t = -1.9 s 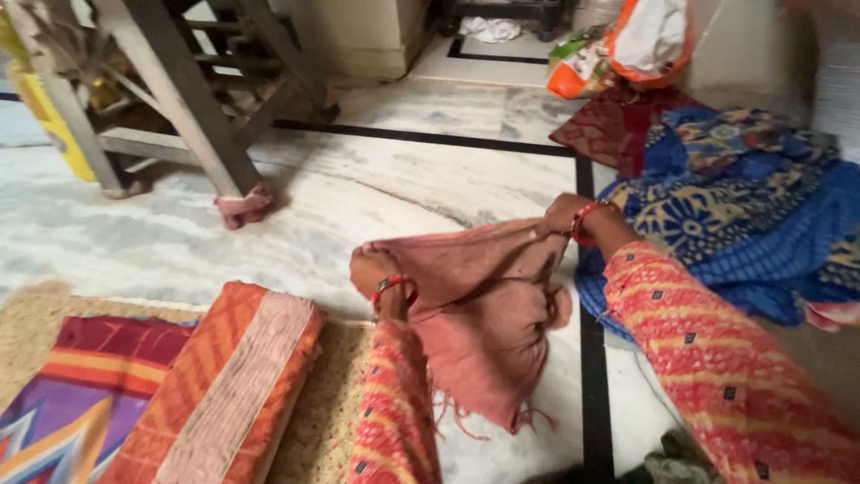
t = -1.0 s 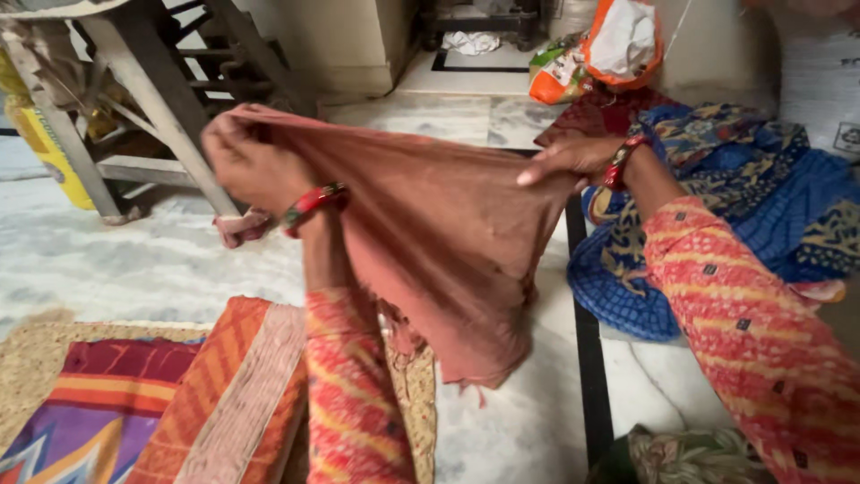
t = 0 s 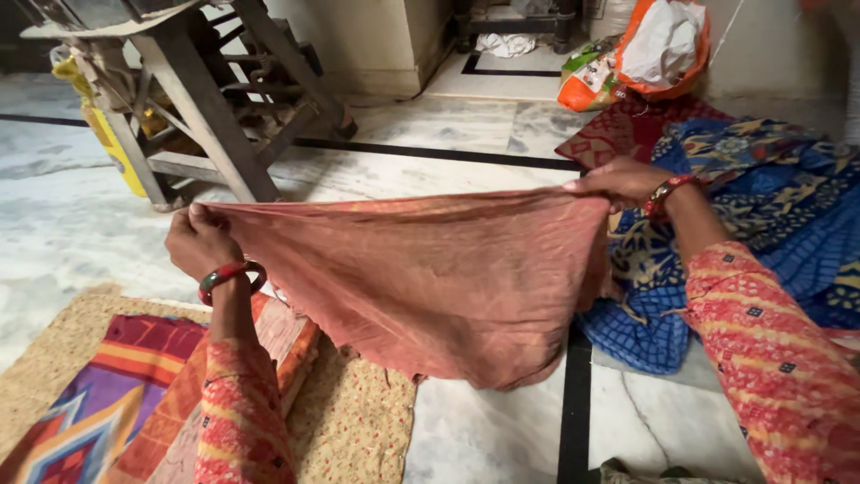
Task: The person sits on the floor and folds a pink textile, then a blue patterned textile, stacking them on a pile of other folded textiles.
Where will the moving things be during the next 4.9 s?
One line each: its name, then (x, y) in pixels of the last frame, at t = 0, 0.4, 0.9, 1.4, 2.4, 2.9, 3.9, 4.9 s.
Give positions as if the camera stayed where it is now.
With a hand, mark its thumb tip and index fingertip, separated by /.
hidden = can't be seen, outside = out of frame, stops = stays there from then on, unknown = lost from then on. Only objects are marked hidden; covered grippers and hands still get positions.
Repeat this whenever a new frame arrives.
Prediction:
pink fringed textile: (437, 276) (439, 291) (432, 283) (428, 305) (429, 303) (430, 312) (383, 260) (402, 274)
left hand: (192, 202)/(211, 214) (226, 177)/(233, 185) (236, 135)/(239, 144) (218, 241)/(219, 243) (180, 261)/(209, 251) (233, 225)/(242, 230) (257, 125)/(268, 142) (277, 164)/(283, 181)
right hand: (566, 187)/(585, 204) (587, 257)/(578, 247) (567, 272)/(565, 263) (568, 258)/(558, 250) (553, 234)/(556, 230) (497, 191)/(499, 186) (464, 229)/(483, 224) (521, 162)/(507, 161)

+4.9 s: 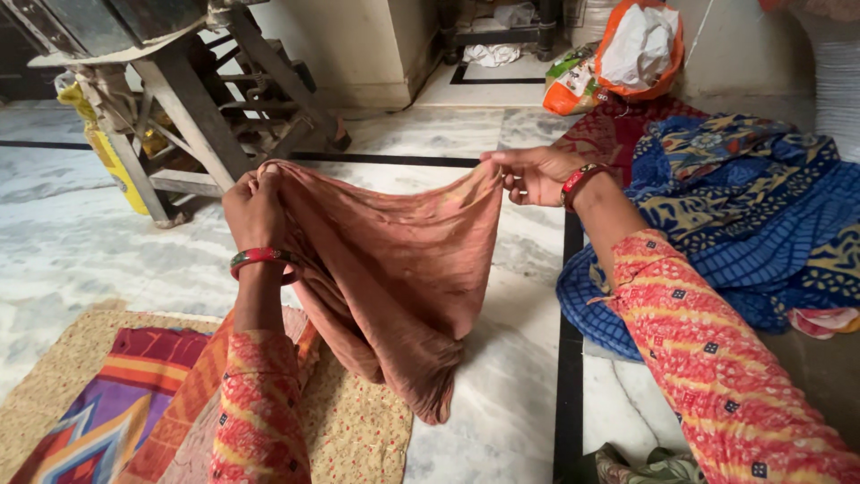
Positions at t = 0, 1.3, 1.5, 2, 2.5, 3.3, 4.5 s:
pink fringed textile: (392, 269) (396, 290) (400, 292) (409, 318) (406, 329) (407, 326) (405, 310)
left hand: (271, 169)/(277, 186) (290, 211)/(290, 231) (307, 217)/(296, 235) (296, 216)/(305, 214) (324, 230)/(330, 220) (379, 206)/(379, 216) (370, 180)/(372, 188)
right hand: (500, 158)/(487, 158) (525, 193)/(513, 189) (525, 201)/(520, 190) (529, 159)/(536, 171) (460, 207)/(472, 213) (396, 218)/(396, 227) (397, 216)/(395, 222)

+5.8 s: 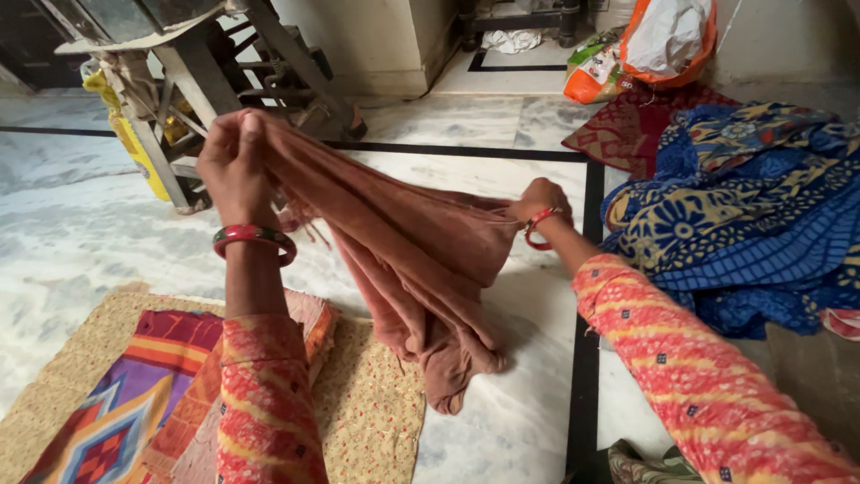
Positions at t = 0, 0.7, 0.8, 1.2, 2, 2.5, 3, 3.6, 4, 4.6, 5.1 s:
pink fringed textile: (410, 262) (423, 223) (420, 216) (398, 205) (402, 192) (404, 211) (416, 220) (453, 295) (449, 290) (431, 261) (407, 252)
left hand: (250, 117)/(254, 119) (227, 167)/(225, 175) (215, 167)/(215, 177) (203, 130)/(211, 139) (143, 106)/(154, 113) (152, 126)/(158, 141) (212, 154)/(224, 181) (395, 160)/(404, 173) (397, 149)/(396, 164) (380, 127)/(382, 126) (314, 106)/(320, 98)
right hand: (512, 212)/(530, 207) (577, 49)/(561, 35) (570, 41)/(555, 28) (595, 5)/outside (593, 2)/(578, 3) (561, 31)/(565, 27) (568, 50)/(558, 50) (419, 156)/(431, 162) (403, 140)/(416, 154) (419, 126)/(408, 97) (427, 201)/(413, 192)

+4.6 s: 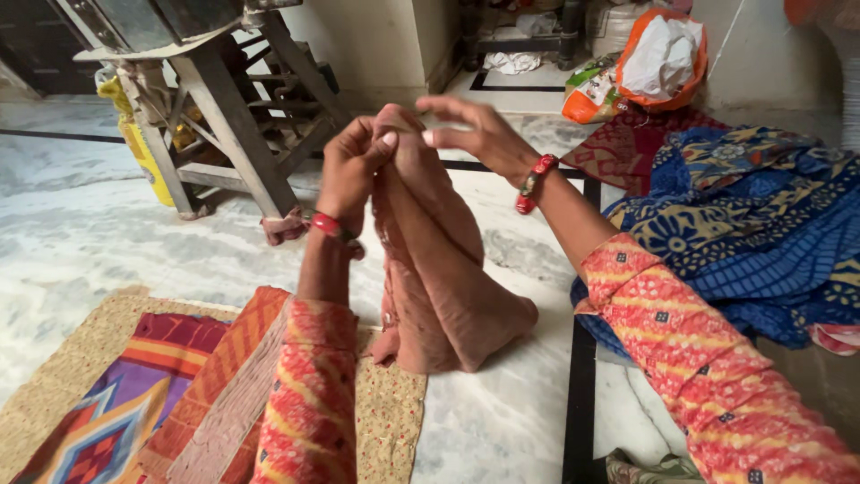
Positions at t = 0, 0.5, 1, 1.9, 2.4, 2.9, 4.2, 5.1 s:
pink fringed textile: (437, 262) (415, 252) (426, 208) (444, 244) (441, 152) (479, 300) (487, 298) (493, 291)
left hand: (393, 134)/(394, 133) (334, 111)/(340, 104) (303, 103)/(298, 107) (356, 119)/(356, 112) (344, 112)/(352, 112) (409, 317)/(418, 322) (451, 345)/(455, 318) (450, 337)/(471, 312)
right hand: (430, 133)/(419, 107) (436, 204)/(421, 197) (470, 105)/(481, 108) (480, 123)/(479, 118) (486, 101)/(487, 95) (545, 327)/(552, 319) (537, 334)/(530, 329) (544, 318)/(520, 305)

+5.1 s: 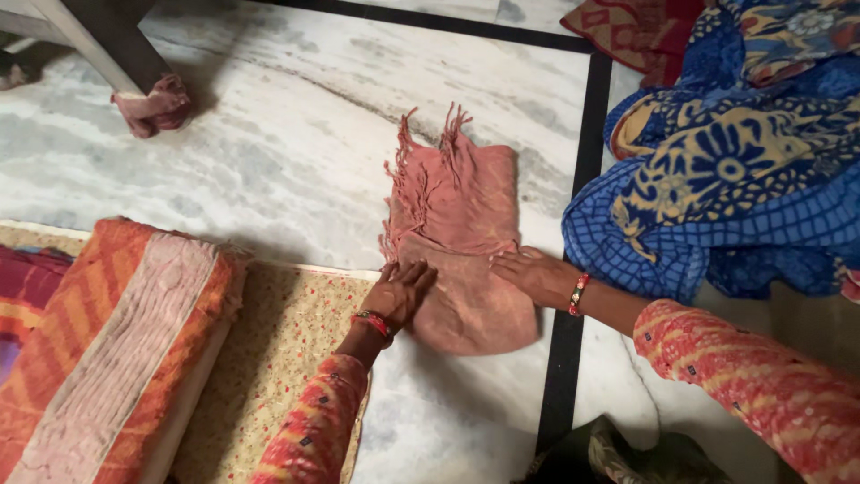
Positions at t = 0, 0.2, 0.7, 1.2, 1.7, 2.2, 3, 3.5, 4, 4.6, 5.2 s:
pink fringed textile: (460, 245) (460, 232) (459, 247) (460, 237) (454, 237) (460, 242) (465, 250) (471, 253) (441, 278) (334, 387) outside
left hand: (404, 302)/(430, 270) (403, 287)/(418, 262) (381, 242)/(395, 264) (404, 235)/(379, 215) (459, 251)/(439, 210) (431, 235)/(387, 206) (429, 240)/(424, 259) (428, 243)/(415, 244) (386, 246)/(377, 255) (279, 348)/(285, 350) outside
right hand: (520, 281)/(492, 265) (524, 276)/(503, 270) (526, 230)/(514, 248) (492, 234)/(502, 190) (462, 256)/(462, 211) (509, 225)/(530, 189) (508, 229)/(515, 234) (516, 222)/(525, 229) (489, 220)/(493, 225) (399, 272)/(415, 274) (248, 388)/(280, 376)

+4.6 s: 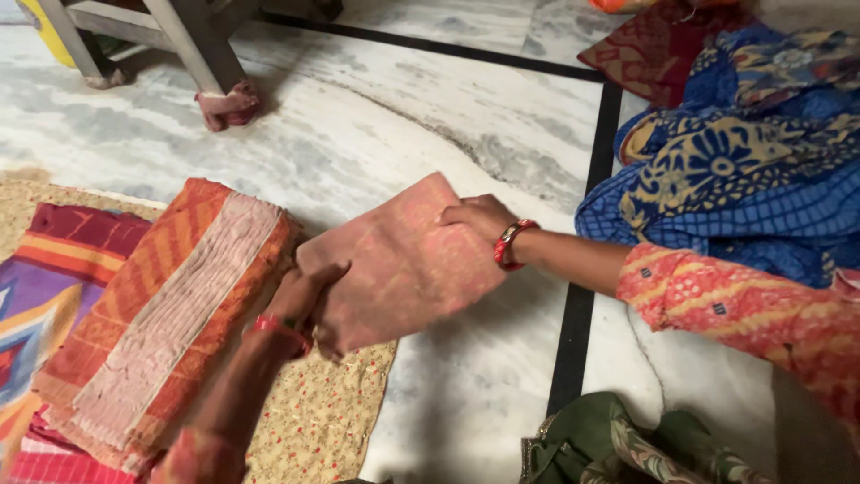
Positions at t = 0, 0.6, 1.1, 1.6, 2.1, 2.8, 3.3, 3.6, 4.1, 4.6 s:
pink fringed textile: (396, 266) (249, 388) outside outside outside outside outside stops
left hand: (340, 265)/(340, 278) (236, 394)/(248, 381) outside outside outside (159, 461)/(100, 466) (197, 430)/(130, 427) (222, 403)/(157, 391) (248, 357)/(190, 330) (357, 276)/(335, 213)
right hand: (440, 215)/(451, 225) (323, 278)/(343, 280) (186, 365)/(227, 355) (59, 465)/(81, 432) (158, 428)/(140, 421) (211, 463)/(168, 449) (244, 396)/(214, 369) (264, 355)/(236, 335) (295, 332)/(286, 320) (428, 265)/(428, 267)

